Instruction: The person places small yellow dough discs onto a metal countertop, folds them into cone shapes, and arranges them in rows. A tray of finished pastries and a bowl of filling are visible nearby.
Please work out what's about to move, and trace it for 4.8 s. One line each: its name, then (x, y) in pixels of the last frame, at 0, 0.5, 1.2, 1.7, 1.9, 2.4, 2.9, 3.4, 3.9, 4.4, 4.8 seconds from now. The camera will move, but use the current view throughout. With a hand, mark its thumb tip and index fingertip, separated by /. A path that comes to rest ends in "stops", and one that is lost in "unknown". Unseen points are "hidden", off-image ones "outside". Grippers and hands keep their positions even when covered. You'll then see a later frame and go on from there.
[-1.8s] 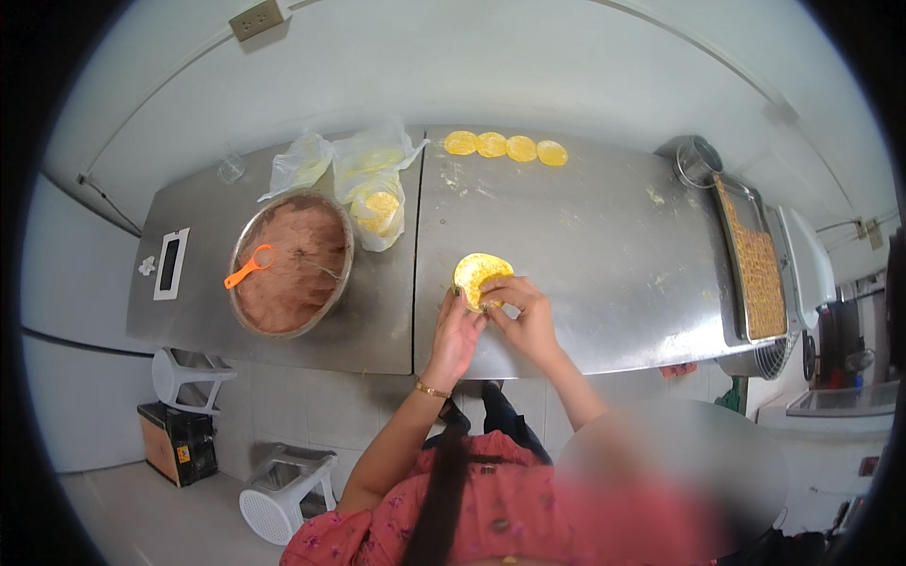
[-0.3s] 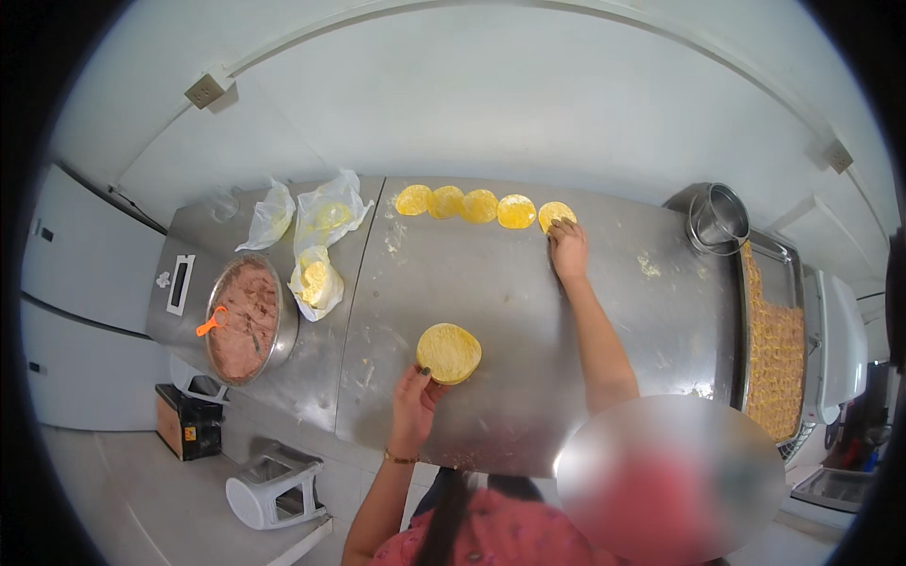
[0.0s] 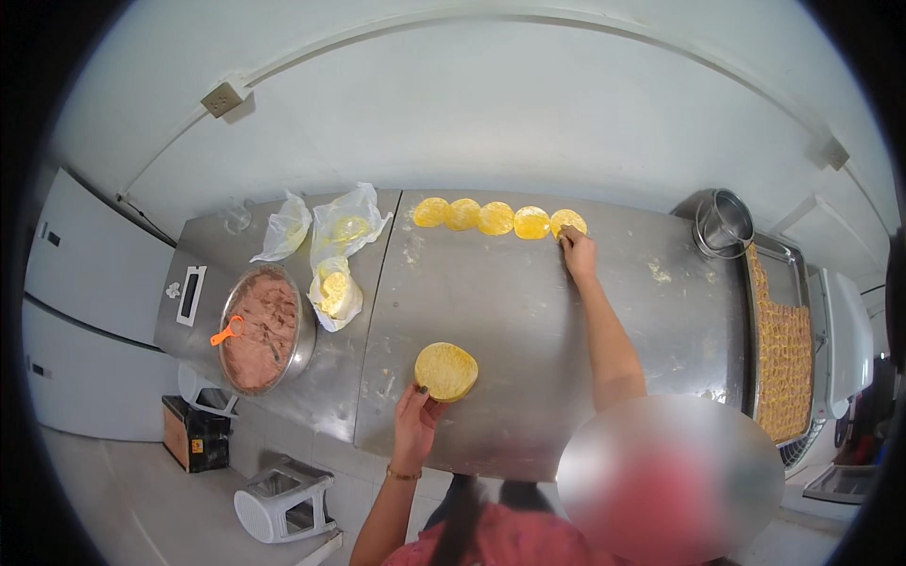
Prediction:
stack of yellow dough discs: (446, 371) (418, 379) (459, 374) (478, 361) (477, 363) (486, 355) (460, 367) (436, 384) (484, 379) (511, 360) (506, 353)
left hand: (424, 390)/(429, 374) (396, 399)/(401, 384) (452, 390)/(457, 380) (454, 376)/(459, 368) (453, 378)/(457, 369) (461, 371)/(466, 362) (436, 386)/(441, 374) (433, 404)/(437, 389) (479, 397)/(481, 380) (489, 376)/(488, 364) (484, 367)/(484, 356)
right hand: (563, 236)/(564, 229) (511, 273)/(513, 254) (470, 395)/(469, 390) (612, 233)/(604, 229) (610, 239)/(617, 227) (602, 249)/(602, 236) (508, 330)/(510, 304) (447, 414)/(442, 404) (500, 395)/(500, 392) (647, 247)/(636, 240) (629, 256)/(631, 243)

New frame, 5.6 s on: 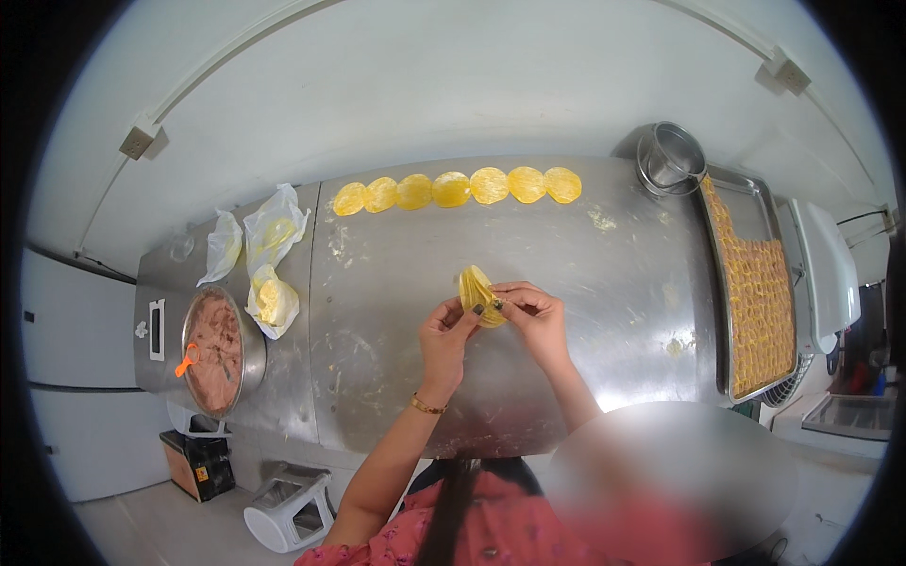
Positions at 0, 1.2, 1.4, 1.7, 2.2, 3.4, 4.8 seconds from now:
stack of yellow dough discs: (478, 294) (456, 315) (451, 316) (410, 317) (318, 342) (302, 350) (303, 362)
yellow dough disc: hidden hidden hidden hidden hidden (366, 226) (344, 233)
left hand: (473, 308)/(471, 298) (442, 327)/(439, 318) (436, 327)/(434, 318) (402, 332)/(402, 324) (316, 351)/(317, 344) (294, 359)/(296, 352) (293, 369)/(294, 361)
right hand: (499, 307)/(493, 296) (598, 206)/(597, 188) (600, 206)/(604, 186) (433, 331)/(420, 313) (332, 340)/(326, 331) (371, 253)/(366, 236) (400, 250)/(399, 228)

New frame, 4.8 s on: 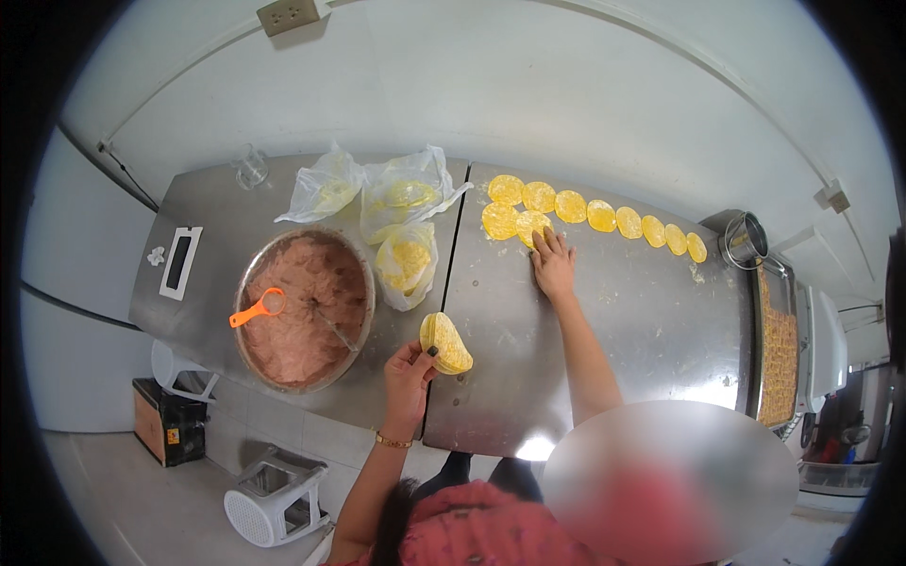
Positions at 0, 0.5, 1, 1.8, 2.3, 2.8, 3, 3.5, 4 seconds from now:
stack of yellow dough discs: (446, 344) (472, 333) (542, 338) (527, 350) (545, 344) (570, 333) (576, 335) (544, 349) (553, 332)
yellow dough disc: hidden hidden hidden hidden hidden hidden (606, 320) (591, 244) (613, 245)
left hand: (431, 349)/(431, 341) (460, 340)/(462, 332) (537, 342)/(536, 334) (516, 357)/(512, 346) (535, 352)/(533, 342) (563, 338)/(562, 331) (565, 339)/(564, 332) (532, 356)/(531, 347) (542, 338)/(541, 329)
right hand: (534, 255)/(536, 234) (517, 287)/(518, 272) (559, 343)/(557, 335) (576, 249)/(581, 229) (567, 263)/(566, 243) (583, 338)/(582, 327) (613, 313)/(606, 305) (590, 267)/(594, 247) (570, 317)/(576, 300)

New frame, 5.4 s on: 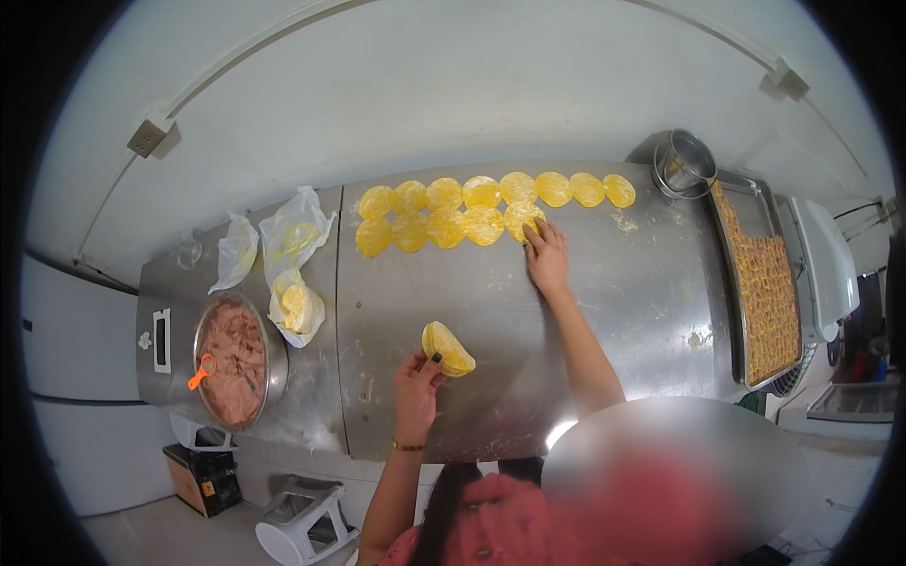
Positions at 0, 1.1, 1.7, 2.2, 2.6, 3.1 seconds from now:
stack of yellow dough discs: (447, 350) (499, 326) (477, 330) (503, 316) (535, 321) (537, 320)
yellow dough disc: hidden (516, 327) (561, 216) stops
left hand: (435, 357)/(435, 349) (490, 332)/(492, 323) (465, 335)/(465, 326) (492, 323)/(494, 313) (526, 324)/(529, 316) (531, 319)/(530, 311)
right hand: (529, 244)/(527, 226) (535, 321)/(526, 312) (563, 244)/(559, 226) (538, 290)/(539, 274) (552, 325)/(549, 315) (550, 317)/(548, 311)

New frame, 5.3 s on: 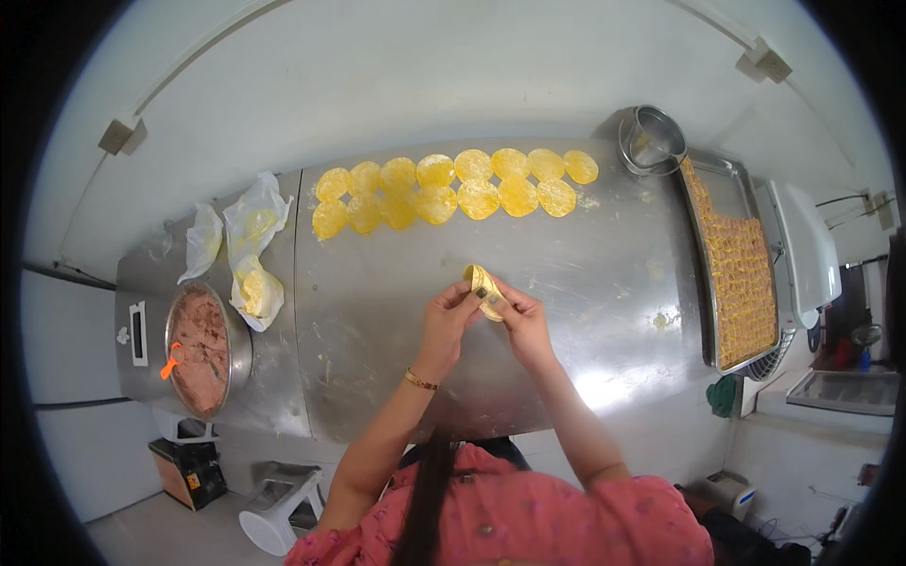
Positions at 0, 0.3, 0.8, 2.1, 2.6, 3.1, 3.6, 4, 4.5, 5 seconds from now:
stack of yellow dough discs: (484, 291) (458, 295) (447, 310) (363, 340) (318, 357) (294, 357) (299, 358) (311, 345) (330, 321) (306, 337)
yellow dough disc: hidden (559, 217) (590, 192) stops
yellow dough disc: hidden hidden hidden hidden hidden (343, 260) (333, 246) (333, 248) (326, 251) (326, 251)
left hand: (476, 290)/(479, 281) (446, 296)/(449, 288) (436, 312)/(437, 305) (357, 343)/(362, 333) (313, 359)/(319, 348) (284, 358)/(287, 348) (291, 362)/(293, 351) (302, 349)/(305, 339) (323, 326)/(324, 318) (298, 343)/(300, 333)
right hand: (494, 292)/(486, 277) (581, 213)/(568, 205) (591, 196)/(597, 178) (378, 334)/(371, 331) (330, 352)/(322, 348) (363, 244)/(355, 240) (353, 264)/(340, 249) (354, 265)/(342, 249) (342, 312)/(337, 307) (387, 252)/(379, 233)

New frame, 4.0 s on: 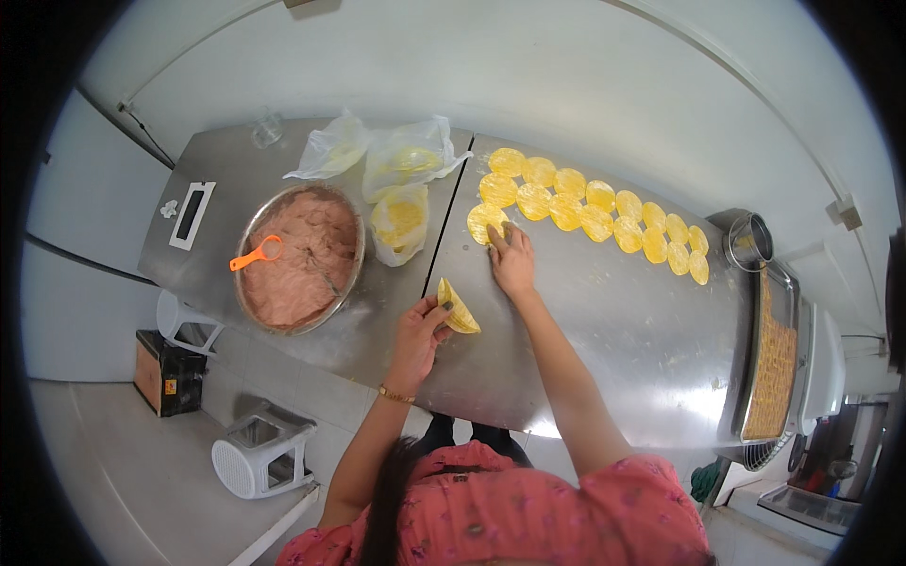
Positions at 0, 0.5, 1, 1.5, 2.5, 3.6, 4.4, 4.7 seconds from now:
stack of yellow dough discs: (456, 307) (482, 291) (453, 297) (462, 302) (503, 298) (494, 298) (527, 296) (501, 303)
yellow dough disc: hidden hidden hidden hidden hidden hidden (572, 276) (583, 256)
left hand: (445, 308)/(448, 299) (475, 293)/(477, 286) (443, 299)/(445, 291) (452, 303)/(455, 294) (499, 297)/(501, 293) (484, 295)/(487, 289) (508, 298)/(515, 291) (487, 301)/(492, 292)
right hand: (497, 248)/(492, 228) (500, 287)/(494, 281) (533, 250)/(533, 229) (526, 255)/(524, 243) (515, 297)/(511, 292) (564, 272)/(565, 260) (596, 274)/(590, 265) (596, 268)/(605, 253)

